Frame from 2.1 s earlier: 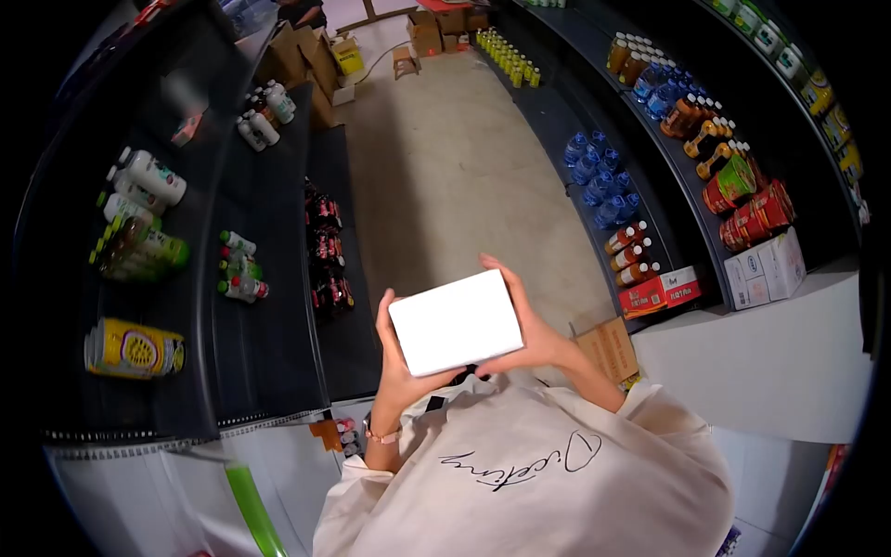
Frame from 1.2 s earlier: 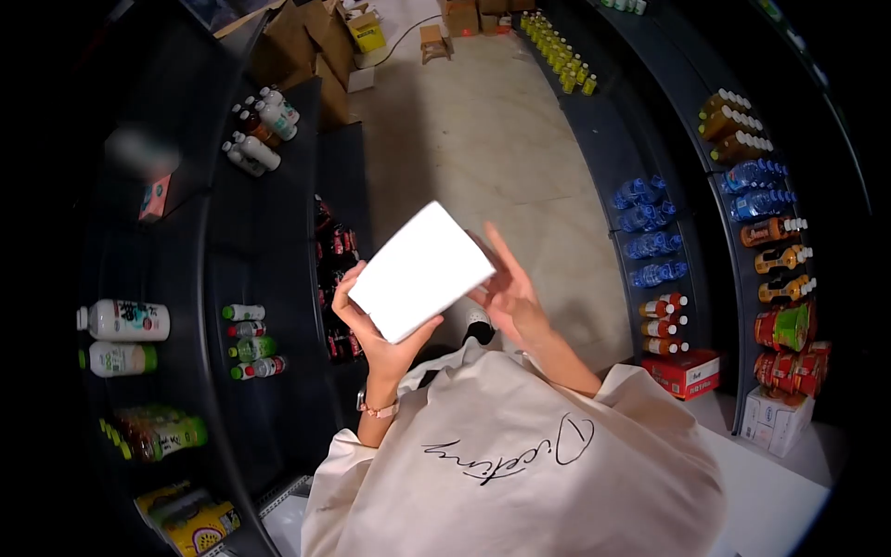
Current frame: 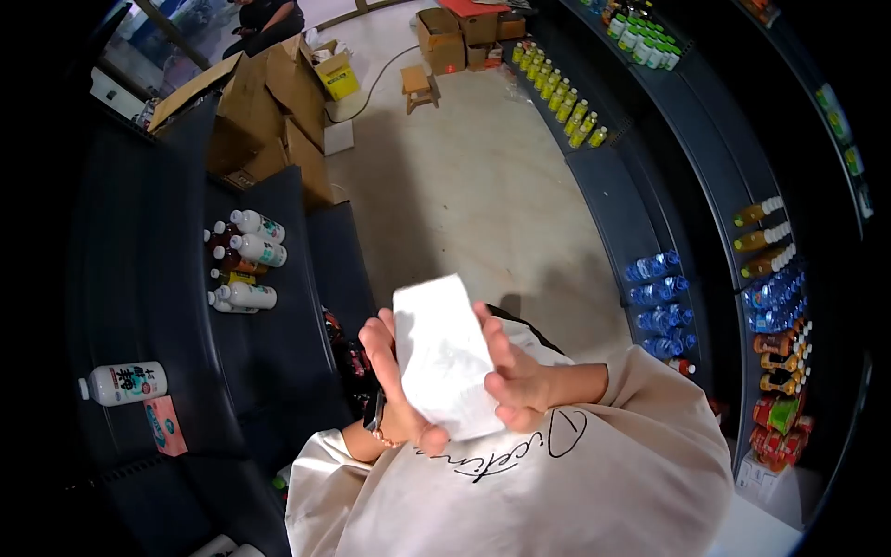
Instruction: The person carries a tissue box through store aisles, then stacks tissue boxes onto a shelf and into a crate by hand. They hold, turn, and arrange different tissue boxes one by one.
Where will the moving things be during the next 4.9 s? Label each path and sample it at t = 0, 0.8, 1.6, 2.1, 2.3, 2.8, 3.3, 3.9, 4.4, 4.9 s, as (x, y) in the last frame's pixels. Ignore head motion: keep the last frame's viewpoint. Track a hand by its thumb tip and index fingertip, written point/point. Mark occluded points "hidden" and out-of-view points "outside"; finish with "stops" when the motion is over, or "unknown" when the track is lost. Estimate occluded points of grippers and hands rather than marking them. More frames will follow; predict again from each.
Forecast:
plain white tissue pack: (445, 356) (362, 70) (423, 16) outside (455, 33) (504, 104) (700, 383) (652, 497) outside outside
left hand: (445, 459)/(358, 331) (325, 124)/(321, 57) (375, 13)/outside (426, 4)/outside (425, 17)/(457, 9) (556, 158)/(524, 92) (679, 388)/(692, 396) (658, 511)/(649, 513) outside outside
right hand: (503, 418)/(472, 382) (386, 99)/(368, 57) (395, 44)/(415, 21) outside (412, 27)/(423, 18) (443, 86)/(456, 66) (687, 365)/(731, 392) (646, 525)/(654, 514) outside outside

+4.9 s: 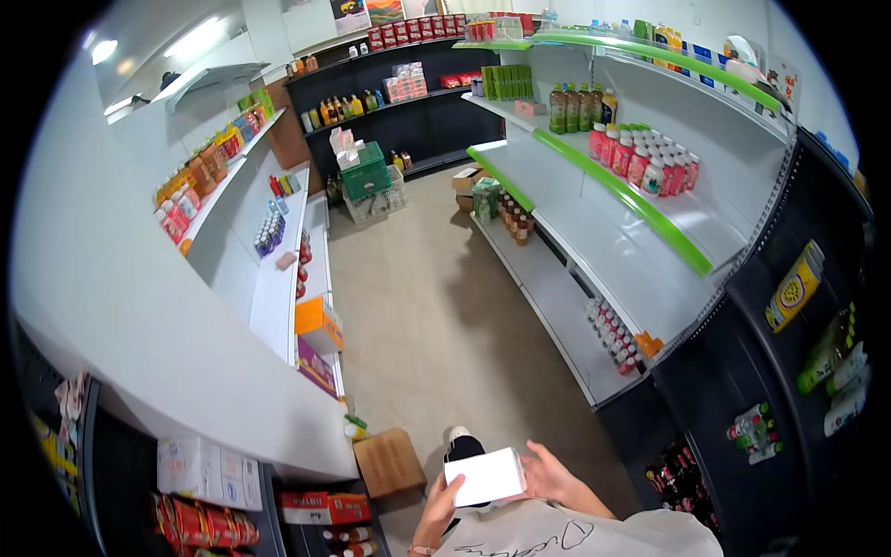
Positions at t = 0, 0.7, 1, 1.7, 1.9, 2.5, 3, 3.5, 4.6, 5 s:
plain white tissue pack: (484, 478) (432, 312) (423, 281) (421, 202) (415, 194) (404, 168) (377, 136) (399, 129) (404, 105) (407, 94)
left hand: (462, 474)/(463, 467) (410, 292)/(415, 298) (404, 262)/(410, 269) (404, 183)/(407, 190) (399, 176)/(402, 182) (391, 155)/(392, 156) (370, 125)/(373, 130) (391, 116)/(393, 120) (398, 101)/(400, 104) (400, 89)/(400, 91)
right hand: (527, 440)/(498, 456) (437, 281)/(444, 288) (424, 245)/(431, 258) (391, 128)/(381, 131) (381, 121)/(373, 122) (379, 123)/(377, 125) (418, 108)/(419, 109) (398, 98)/(398, 100) (409, 89)/(410, 92) (409, 83)/(411, 83)

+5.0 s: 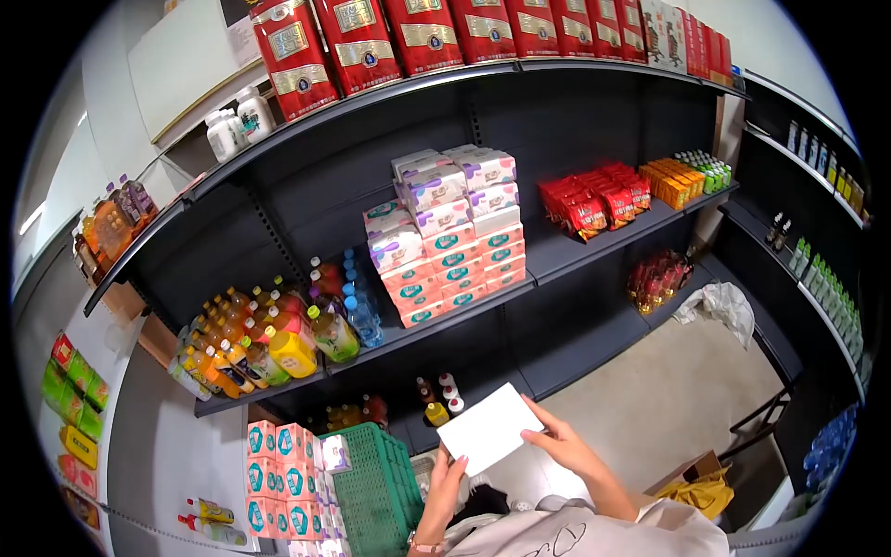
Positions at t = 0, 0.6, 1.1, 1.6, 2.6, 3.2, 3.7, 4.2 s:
plain white tissue pack: (490, 429) (420, 290) (368, 211) (378, 214) (384, 208) (384, 208) (384, 208) hidden
left hand: (463, 458)/(457, 436) (390, 291)/(381, 278) (350, 205)/(352, 209) (362, 205)/(367, 215) (413, 406)/(382, 412) (463, 513)/(452, 525) (345, 532)/(350, 539) (311, 531)/(315, 537)
right hand: (522, 435)/(523, 397) (446, 288)/(450, 253) (405, 259)/(397, 239) (454, 257)/(441, 258) (432, 412)/(423, 420) (449, 511)/(452, 516) (340, 504)/(335, 503) (326, 512)/(313, 501)

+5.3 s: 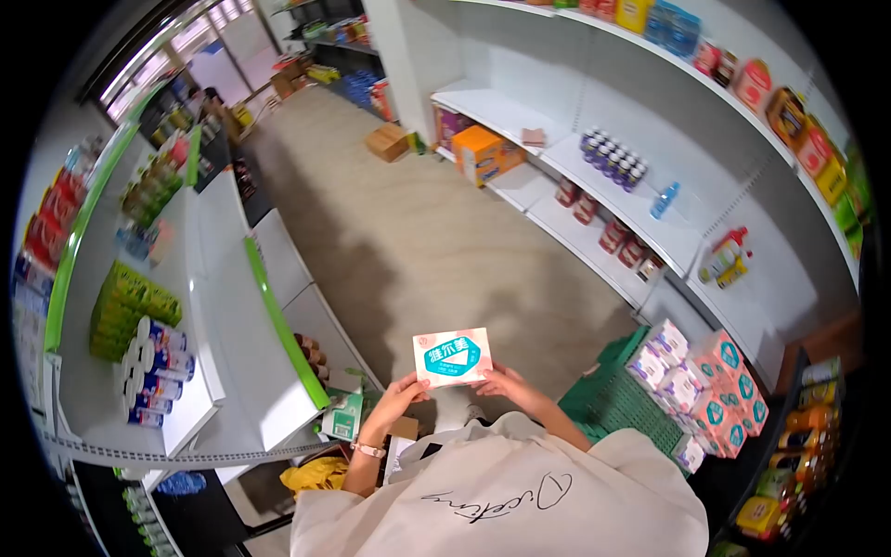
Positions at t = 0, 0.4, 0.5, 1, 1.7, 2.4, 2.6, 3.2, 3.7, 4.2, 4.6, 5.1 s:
pink tissue pack with teal logo: (452, 356) (396, 354) (381, 338) (321, 199) (265, 160) (264, 136) (255, 120) (260, 107) (249, 91) (246, 94) (239, 86) (245, 84)
left hand: (427, 381)/(434, 383) (376, 381)/(389, 383) (362, 361)/(373, 367) (305, 218)/(318, 223) (254, 170)/(261, 172) (256, 145)/(258, 148) (248, 128)/(250, 131) (253, 112)/(256, 116) (242, 95)/(245, 99) (240, 98)/(243, 100) (234, 89)/(237, 92) (241, 87)/(243, 88)
right hand: (487, 372)/(478, 367) (420, 351)/(420, 358) (402, 335)/(403, 342) (340, 190)/(341, 200) (278, 147)/(280, 157) (271, 123)/(271, 131) (263, 111)/(263, 117) (266, 97)/(266, 102) (254, 85)/(254, 89) (251, 88)/(251, 91) (244, 81)/(245, 85) (250, 78)/(250, 81)

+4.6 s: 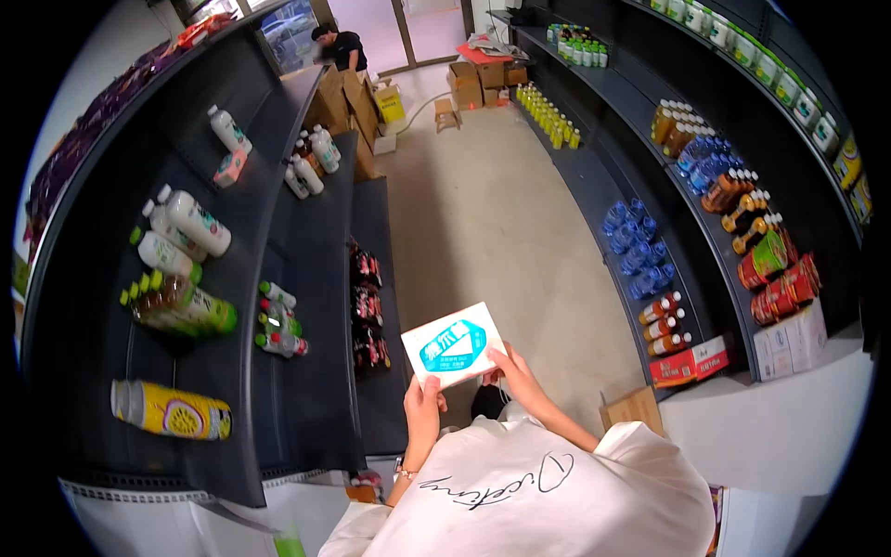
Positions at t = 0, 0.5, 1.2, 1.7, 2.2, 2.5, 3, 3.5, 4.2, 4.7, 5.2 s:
pink tissue pack with teal logo: (454, 347) (465, 254) (410, 112) (397, 111) (390, 67) (391, 59) (381, 50) (401, 45) (451, 32) (483, 24) (493, 35)
left hand: (432, 376)/(441, 377) (447, 274)/(453, 282) (393, 122)/(399, 129) (384, 120)/(390, 129) (379, 74)/(383, 80) (380, 64)/(384, 71) (369, 56)/(374, 60) (390, 48)/(392, 54) (440, 33)/(440, 37) (476, 23)/(476, 27) (494, 30)/(489, 37)
right hand: (491, 352)/(482, 350) (496, 253)/(488, 262) (430, 112)/(427, 117) (412, 104)/(411, 114) (403, 63)/(401, 69) (401, 56)/(401, 61) (384, 45)/(387, 53) (401, 41)/(403, 47) (448, 31)/(451, 37) (476, 23)/(478, 28) (483, 32)/(485, 38)

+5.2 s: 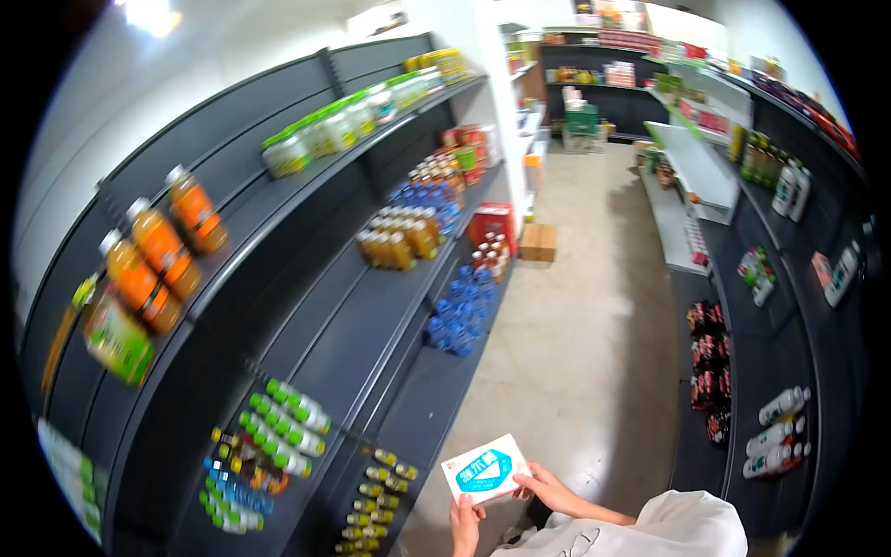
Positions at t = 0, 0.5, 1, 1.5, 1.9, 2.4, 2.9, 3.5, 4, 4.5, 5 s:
pink tissue pack with teal logo: (486, 471) (566, 337) (585, 294) (577, 200) (583, 200) (600, 151) (608, 142) (603, 120) (596, 111) (599, 114) (591, 94)
left hand: (461, 493)/(480, 500) (543, 349)/(547, 357) (565, 298)/(569, 312) (561, 204)/(565, 213) (569, 200)/(572, 211) (588, 153)/(590, 160) (597, 141)/(604, 147) (593, 119)/(598, 122) (589, 110)/(593, 112) (592, 115)/(595, 118) (585, 95)/(588, 98)
right hand: (517, 476)/(514, 474) (589, 352)/(583, 353) (603, 301)/(600, 308) (591, 204)/(589, 210) (596, 200)/(593, 207) (610, 151)/(609, 156) (616, 144)/(616, 148) (609, 121)/(609, 125) (603, 112)/(603, 116) (605, 112)/(604, 116) (597, 94)/(596, 98)

